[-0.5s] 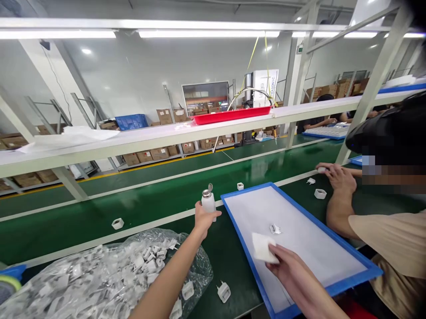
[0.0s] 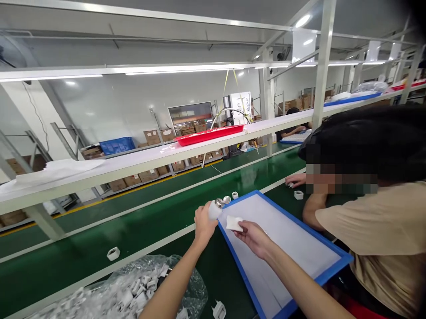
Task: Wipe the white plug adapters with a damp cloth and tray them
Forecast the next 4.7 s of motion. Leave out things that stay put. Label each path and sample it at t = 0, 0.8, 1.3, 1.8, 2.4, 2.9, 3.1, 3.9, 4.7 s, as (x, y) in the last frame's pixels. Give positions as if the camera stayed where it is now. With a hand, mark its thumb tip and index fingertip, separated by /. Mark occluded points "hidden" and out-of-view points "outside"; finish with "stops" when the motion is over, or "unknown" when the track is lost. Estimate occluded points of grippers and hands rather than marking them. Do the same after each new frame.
white wiping cloth: (234, 223) (237, 217) (237, 219) (234, 219) (235, 232) (245, 279) (241, 276) (220, 298) (218, 306)
white dispenser bottle with metal cap: (215, 209) (214, 208) (214, 208) (212, 214) (200, 221) stops
left hand: (213, 219)/(212, 203) (213, 211)/(224, 198) (211, 212)/(224, 199) (211, 220)/(219, 205) (204, 217)/(199, 214) (214, 283)/(215, 281) (223, 310)/(221, 306) (209, 315)/(221, 306) (208, 311)/(219, 308)
right hand: (236, 216)/(234, 218) (240, 206)/(236, 206) (240, 208)/(236, 208) (238, 209)/(234, 209) (237, 229)/(236, 226) (247, 268)/(243, 269) (243, 268)/(240, 265) outside/(214, 301) outside/(215, 304)

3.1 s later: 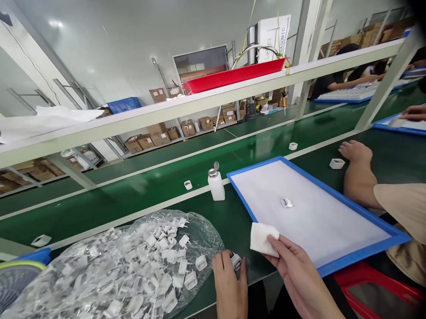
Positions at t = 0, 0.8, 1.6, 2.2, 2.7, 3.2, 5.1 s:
white wiping cloth: (264, 239) (235, 250) (233, 257) (240, 257) (238, 263) (273, 258) (253, 251)
white plug adapter: (235, 261) (231, 255) (229, 255) (228, 267) (225, 264) (234, 254) (295, 208)
left hand: (239, 260)/(236, 256) (224, 260)/(235, 255) (224, 258)/(233, 257) (221, 268)/(228, 261) (227, 267)/(223, 254) (232, 257)/(236, 255) (231, 244)/(238, 246)
right hand: (269, 234)/(261, 228) (242, 269)/(229, 252) (244, 272)/(230, 254) (244, 257)/(234, 272) (235, 274)/(225, 280) (268, 273)/(262, 270) (255, 258)/(253, 271)

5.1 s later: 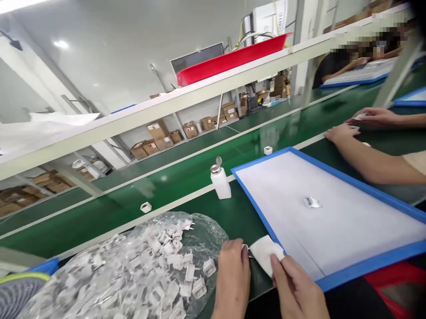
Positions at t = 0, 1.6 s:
white wiping cloth: (266, 253) (240, 246)
white plug adapter: (245, 251) (236, 251)
left hand: (241, 246)/(249, 248) (231, 260)/(244, 247)
right hand: (270, 262)/(269, 278) (247, 257)/(237, 260)

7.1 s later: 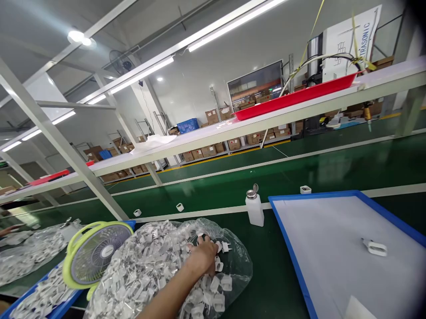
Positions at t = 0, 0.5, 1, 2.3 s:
white wiping cloth: hidden hidden (301, 317) (272, 294)
white plug adapter: hidden (224, 239) (240, 245) (263, 288)
left hand: (211, 277)/(217, 254) (229, 248)/(228, 247) (240, 246)/(243, 247) (258, 288)/(272, 296)

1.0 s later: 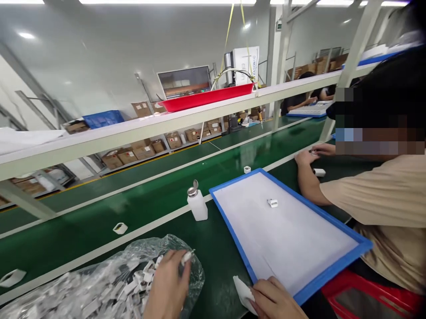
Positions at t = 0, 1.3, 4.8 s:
white wiping cloth: (244, 294) (221, 290) hidden
white plug adapter: (186, 258) (215, 296) (266, 227)
left hand: (186, 259)/(191, 256) (209, 292)/(222, 291) (207, 257)/(214, 240)
right hand: (254, 295)/(251, 306) (228, 308)/(215, 289) unknown

